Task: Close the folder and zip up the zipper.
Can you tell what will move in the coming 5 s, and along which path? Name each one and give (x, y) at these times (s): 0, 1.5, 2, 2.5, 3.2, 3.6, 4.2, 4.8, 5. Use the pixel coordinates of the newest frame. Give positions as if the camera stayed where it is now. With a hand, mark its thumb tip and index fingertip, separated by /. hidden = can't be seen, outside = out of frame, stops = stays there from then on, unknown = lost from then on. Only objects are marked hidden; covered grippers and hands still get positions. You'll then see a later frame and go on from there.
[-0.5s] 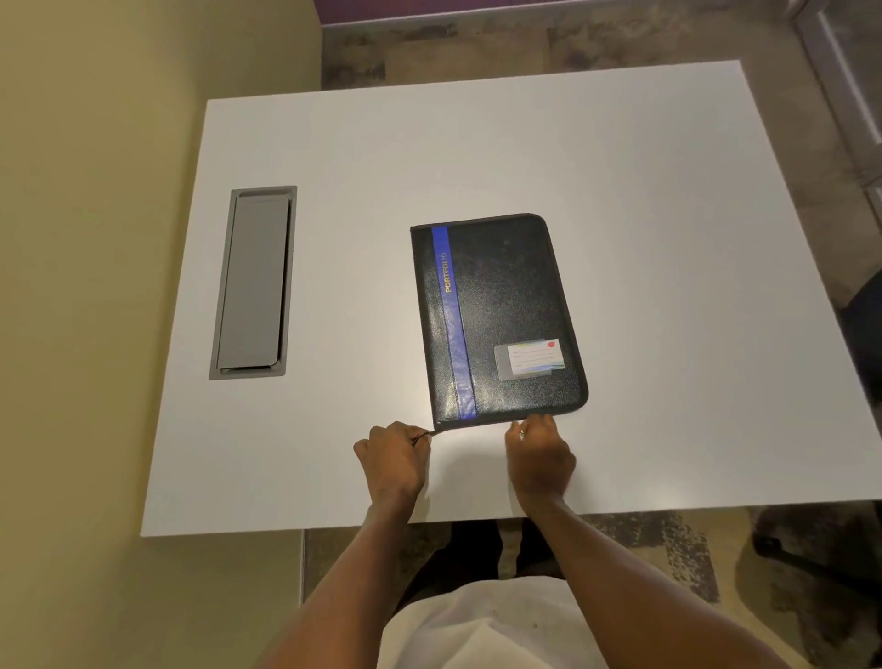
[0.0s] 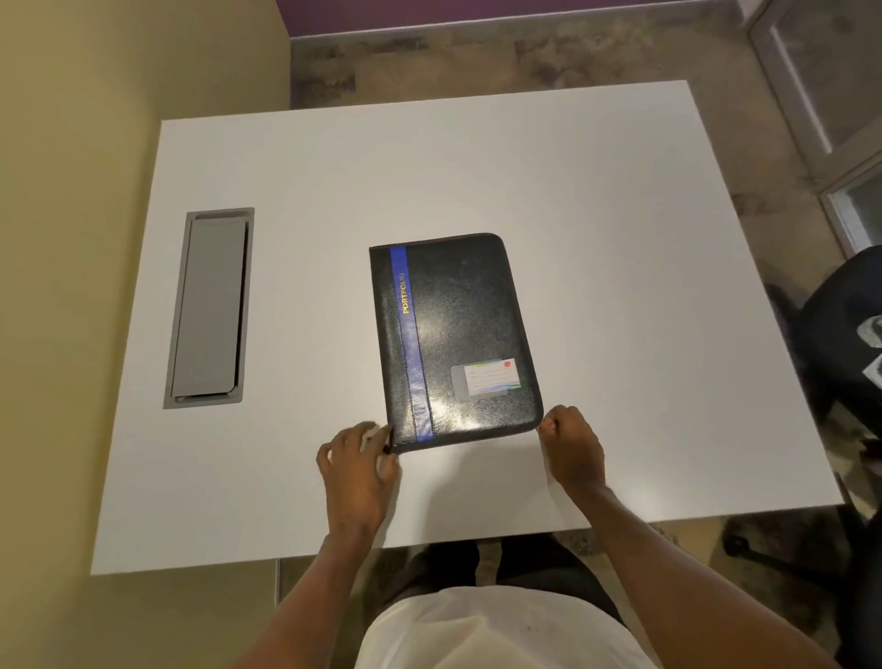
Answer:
black zippered portfolio folder with blue stripe: (452, 341) (454, 334) (451, 336) (452, 326) (454, 326) (454, 322) (449, 319) (451, 325) (453, 330)
left hand: (391, 458)/(390, 434) (539, 434)/(529, 376) (526, 437)/(521, 383) (465, 252)/(439, 224) (449, 238)/(431, 234) (453, 240)/(436, 235) (409, 250)/(373, 240) (406, 276)/(385, 244) (416, 303)/(391, 272)
right hand: (555, 425)/(551, 433) (544, 329)/(549, 334) (525, 252)/(529, 256) (519, 239)/(524, 243) (508, 227)/(506, 229) (437, 226)/(438, 225) (391, 229)/(391, 230) (436, 239)/(437, 208) (469, 281)/(482, 242)

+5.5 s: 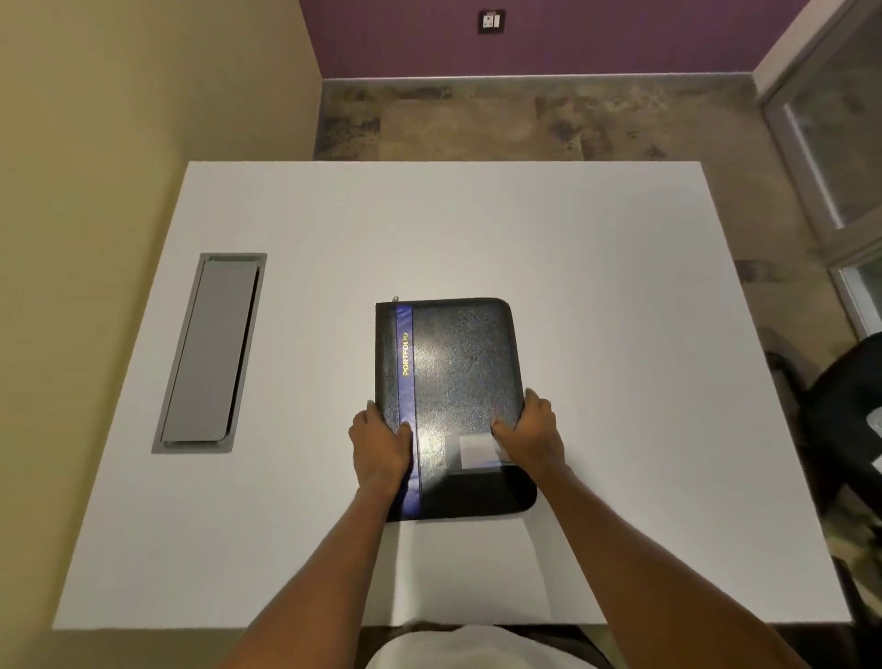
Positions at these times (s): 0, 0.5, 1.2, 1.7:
black zippered portfolio folder with blue stripe: (452, 404) (448, 400) (379, 275) (368, 272)
left hand: (405, 426)/(380, 416) (404, 414)/(372, 396) (337, 289)/(311, 275) (327, 289)/(305, 280)
right hand: (495, 424)/(522, 405) (494, 424)/(521, 401) (417, 294)/(443, 276) (406, 291)/(428, 276)

